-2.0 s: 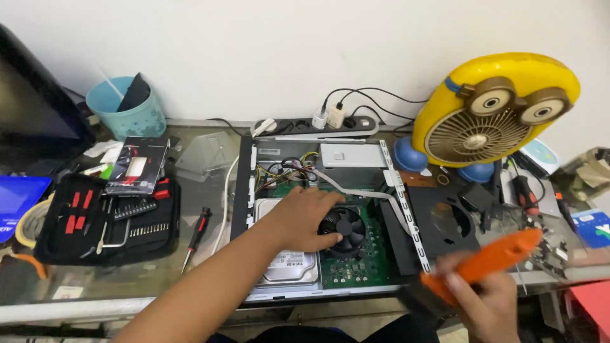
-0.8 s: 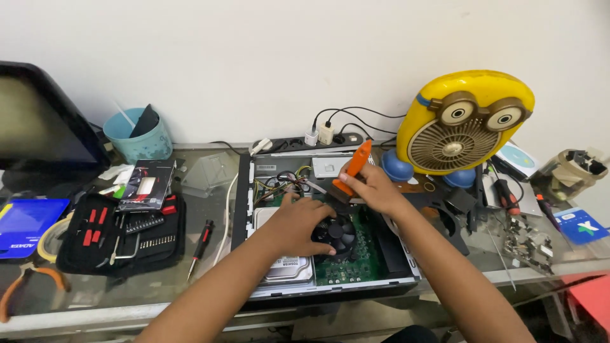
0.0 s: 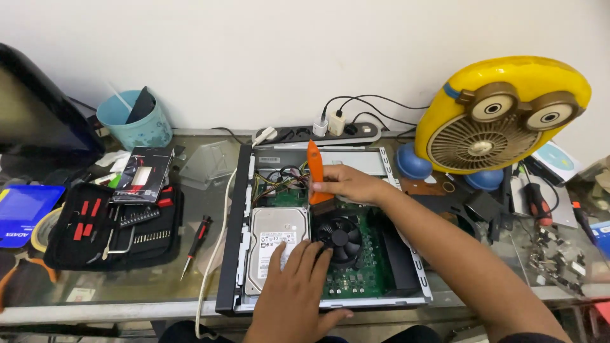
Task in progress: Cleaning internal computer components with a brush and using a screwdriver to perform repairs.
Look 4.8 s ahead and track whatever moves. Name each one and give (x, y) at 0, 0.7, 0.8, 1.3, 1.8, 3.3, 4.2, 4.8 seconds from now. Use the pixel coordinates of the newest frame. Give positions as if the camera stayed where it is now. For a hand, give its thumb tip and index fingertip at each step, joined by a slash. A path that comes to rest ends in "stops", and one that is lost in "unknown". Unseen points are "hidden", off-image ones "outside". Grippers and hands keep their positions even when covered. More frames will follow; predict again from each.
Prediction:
orange-handled brush: (317, 179) (318, 182) (319, 181) (343, 189) (358, 176) (407, 258) (440, 197) (471, 240)
left hand: (354, 314)/(327, 252) (353, 314)/(328, 253) (352, 316)/(329, 255) (355, 317)/(312, 256) (328, 278)/(291, 230) (334, 289)/(327, 250) (324, 286)/(327, 254) (327, 290)/(328, 251)
right hand: (314, 187)/(310, 192) (316, 202)/(311, 202) (318, 198)/(318, 200) (341, 209)/(339, 206) (349, 200)/(348, 192) (386, 256)/(392, 245) (411, 187)/(417, 199) (427, 229)/(433, 231)

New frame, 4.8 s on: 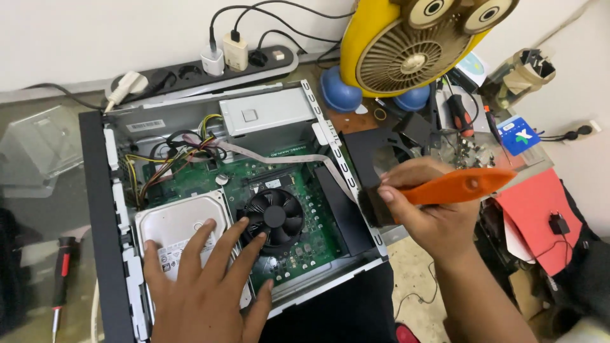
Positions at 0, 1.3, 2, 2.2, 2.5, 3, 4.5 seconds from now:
orange-handled brush: (434, 192) (438, 203) (342, 221) (372, 238) (376, 233) outside outside
left hand: (273, 286)/(263, 238) (269, 284)/(262, 239) (262, 286)/(260, 242) (266, 285)/(260, 239) (265, 285)/(260, 241) (261, 285)/(260, 244) (146, 314)/(99, 249)
right hand: (381, 188)/(388, 187) (403, 191)/(399, 201) (323, 219)/(340, 216) (336, 257)/(351, 254) (350, 275)/(350, 263) (361, 332)/(363, 331) outside/(363, 336)

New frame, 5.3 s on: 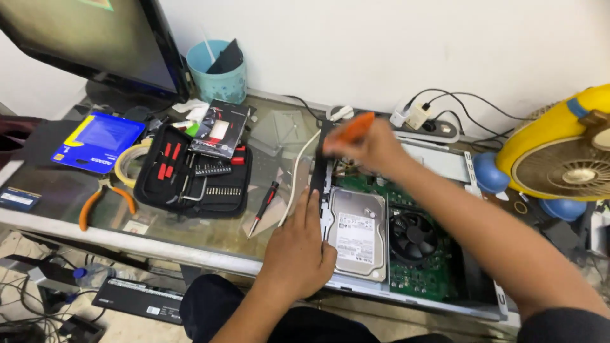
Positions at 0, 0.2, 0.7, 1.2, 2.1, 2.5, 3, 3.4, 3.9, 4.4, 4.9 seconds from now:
orange-handled brush: (347, 133) (352, 124) (349, 126) (342, 149) (346, 151) (352, 113) (355, 107) (343, 154) (347, 156) (352, 122) (350, 210)
left hand: (327, 243)/(315, 193) (327, 243)/(314, 193) (327, 242)/(314, 193) (325, 242)/(307, 193) (324, 242)/(307, 190) (324, 242)/(306, 190) (323, 243)/(306, 191) (325, 243)/(307, 191) (324, 243)/(307, 191) (320, 239)/(306, 192) (305, 236)/(314, 195)
right hand: (324, 147)/(329, 144) (331, 140)/(331, 135) (329, 137)/(331, 131) (326, 173)/(323, 156) (331, 182)/(323, 164) (334, 137)/(334, 121) (337, 127)/(338, 113) (332, 185)/(323, 169) (338, 189)/(330, 171) (337, 146)/(337, 134) (327, 230)/(321, 218)

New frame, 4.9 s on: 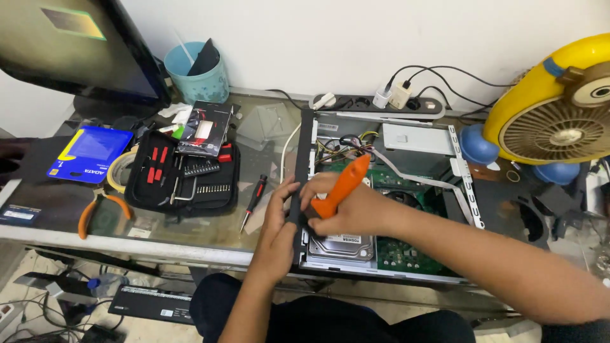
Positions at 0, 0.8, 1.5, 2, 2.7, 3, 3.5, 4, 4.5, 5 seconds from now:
orange-handled brush: (334, 195) (360, 204) (441, 104) (393, 124) (446, 101) (441, 102) (426, 115) (416, 128) (404, 132) (417, 120)
bundle of multicolored computer cables: (344, 149) (344, 149) (344, 149) (344, 149) (344, 149) (344, 149) (351, 147) (359, 146) (358, 142) (358, 137)
left hand: (291, 225)/(298, 184) (295, 227)/(309, 189) (350, 110)/(336, 111) (354, 110)/(336, 113) (356, 106)/(336, 112) (358, 104)/(337, 113) (358, 157)/(362, 135) (365, 157)/(370, 134) (365, 149)/(356, 131) (370, 144)/(359, 124)
right hand: (312, 217)/(306, 206) (336, 214)/(337, 200) (416, 106)/(422, 98) (377, 138)/(381, 131) (423, 103)/(428, 107) (418, 108)/(424, 115) (405, 119)/(404, 115) (390, 135)/(391, 132) (383, 147)/(384, 141) (392, 122)/(389, 116)

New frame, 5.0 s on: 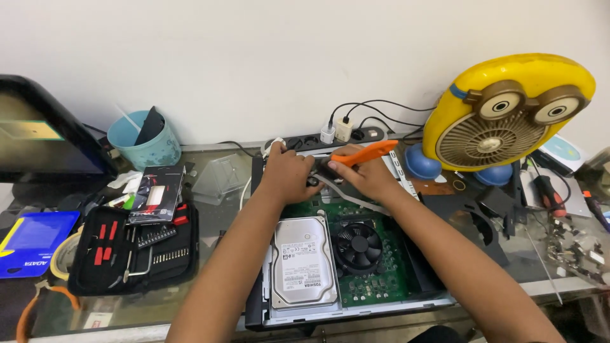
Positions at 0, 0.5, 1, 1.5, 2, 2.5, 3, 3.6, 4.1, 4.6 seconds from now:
orange-handled brush: (355, 158) (363, 159) (364, 175) (356, 173) (404, 143) (364, 143) (355, 139) (350, 142) (341, 144) (347, 147)
bundle of multicolored computer cables: (313, 175) (311, 176) (313, 177) (310, 175) (318, 184) (320, 183) (322, 184) (318, 184) stops
left hand: (320, 185)/(307, 167) (321, 180)/(302, 169) (323, 179)/(301, 168) (319, 173)/(299, 168) (327, 199)/(312, 174) (317, 178)/(305, 185) (317, 179)/(313, 177) (316, 177)/(311, 183) (313, 173)/(312, 178) (311, 173)/(307, 182)
right hand: (332, 163)/(328, 158) (344, 172)/(343, 169) (347, 195)/(347, 192) (337, 188)/(334, 176) (377, 149)/(377, 143) (346, 155)/(356, 153) (344, 146)/(344, 137) (346, 149)/(356, 147) (322, 154)/(322, 147) (329, 153)/(327, 143)

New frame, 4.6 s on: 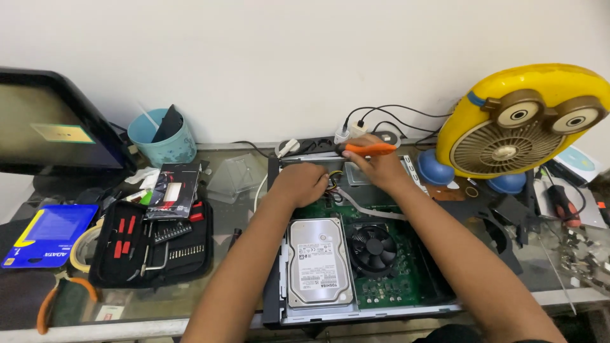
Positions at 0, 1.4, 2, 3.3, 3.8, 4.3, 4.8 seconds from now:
orange-handled brush: (364, 150) (379, 140) (432, 159) (390, 224) (415, 196) (404, 207) (443, 223)
right hand: (346, 155)/(344, 145) (369, 151)/(380, 149) (410, 171)/(430, 186) (407, 234)/(410, 225) (406, 209)/(426, 214) (404, 222)/(411, 211) (412, 235)/(416, 219)

